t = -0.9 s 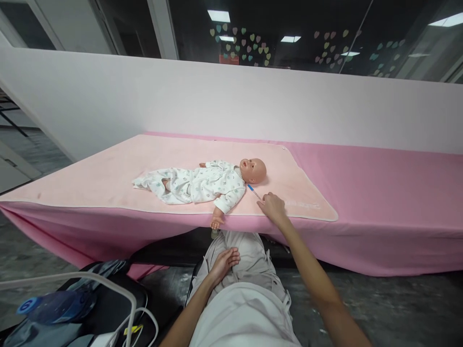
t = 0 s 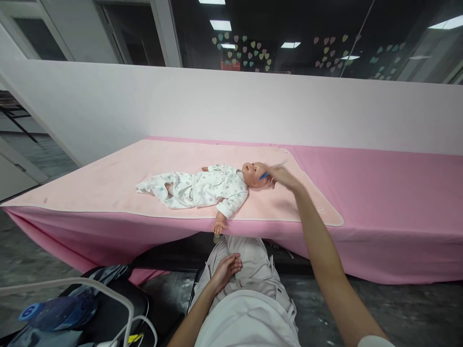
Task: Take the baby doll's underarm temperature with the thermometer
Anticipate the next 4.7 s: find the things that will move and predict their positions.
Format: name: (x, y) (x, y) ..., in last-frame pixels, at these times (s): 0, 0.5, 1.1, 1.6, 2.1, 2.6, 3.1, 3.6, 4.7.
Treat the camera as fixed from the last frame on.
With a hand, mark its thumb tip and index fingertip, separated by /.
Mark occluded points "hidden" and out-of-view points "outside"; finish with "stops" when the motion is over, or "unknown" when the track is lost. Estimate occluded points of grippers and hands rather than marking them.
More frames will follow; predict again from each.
glass thermometer with blue cap: (271, 172) (284, 174) (288, 166) (272, 188) (263, 200) (262, 192) stops
right hand: (266, 164)/(265, 180) (262, 172)/(259, 168) (286, 156)/(291, 181) (257, 196)/(258, 198) (265, 191)/(257, 191) (233, 177)/(228, 170) (235, 175)/(233, 170) (236, 174)/(232, 170) (230, 180)/(225, 175)

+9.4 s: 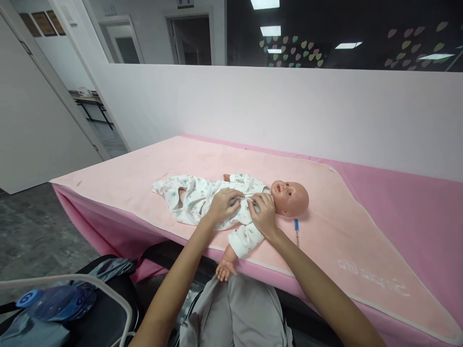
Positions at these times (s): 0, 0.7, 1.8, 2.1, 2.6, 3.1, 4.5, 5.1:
glass thermometer with blue cap: (297, 233) (297, 233) (297, 233) (297, 233) (297, 233) (297, 233) (309, 233) hidden
left hand: (238, 201)/(245, 198) (240, 199)/(242, 198) (223, 203)/(225, 204) (223, 201)/(223, 200) (225, 203)/(227, 199) (223, 201)/(225, 199) (249, 178)/(249, 179) (246, 179)/(248, 181)
right hand: (250, 201)/(248, 202) (250, 202)/(248, 203) (253, 202)/(250, 202) (253, 202)/(250, 203) (253, 202)/(251, 203) (253, 202)/(250, 203) (329, 243)/(323, 239) (255, 181)/(250, 177)

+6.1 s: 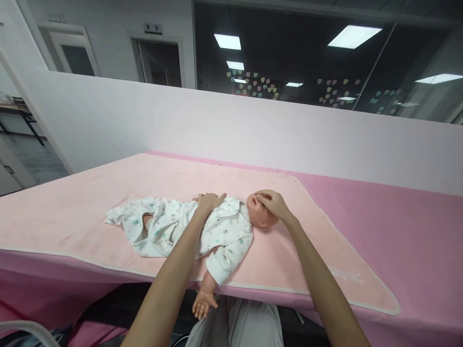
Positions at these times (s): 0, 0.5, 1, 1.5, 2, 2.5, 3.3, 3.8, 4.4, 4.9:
left hand: (225, 195)/(218, 205) (226, 194)/(216, 203) (226, 194)/(216, 201) (226, 194)/(216, 202) (225, 195)/(217, 202) (226, 194)/(217, 202) (221, 187)/(222, 185) (227, 192)/(224, 192) (226, 189)/(228, 191) (227, 193)/(228, 193)
right hand: (258, 196)/(255, 198) (264, 196)/(261, 194) (274, 194)/(263, 198) (282, 192)/(275, 189) (275, 196)/(268, 196) (287, 192)/(279, 189) (277, 195)/(269, 199) (279, 200)/(275, 195) (248, 191)/(245, 191) (264, 193)/(260, 193)

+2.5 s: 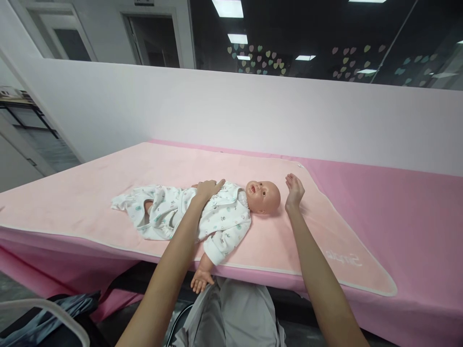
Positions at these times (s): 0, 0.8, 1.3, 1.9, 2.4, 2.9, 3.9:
glass thermometer with blue cap: hidden hidden hidden (236, 181) (240, 180) (242, 182) (262, 226)
left hand: (224, 181)/(216, 188) (218, 173)/(220, 172) (224, 179)/(221, 178) (222, 175)/(226, 178) (223, 179)/(225, 180) (225, 180)/(227, 183) (235, 195)/(240, 186)
right hand: (286, 178)/(278, 175) (275, 181)/(267, 185) (277, 185)/(274, 181) (244, 177)/(242, 177) (261, 179)/(258, 179) (263, 184)/(258, 181) (268, 241)/(271, 244)

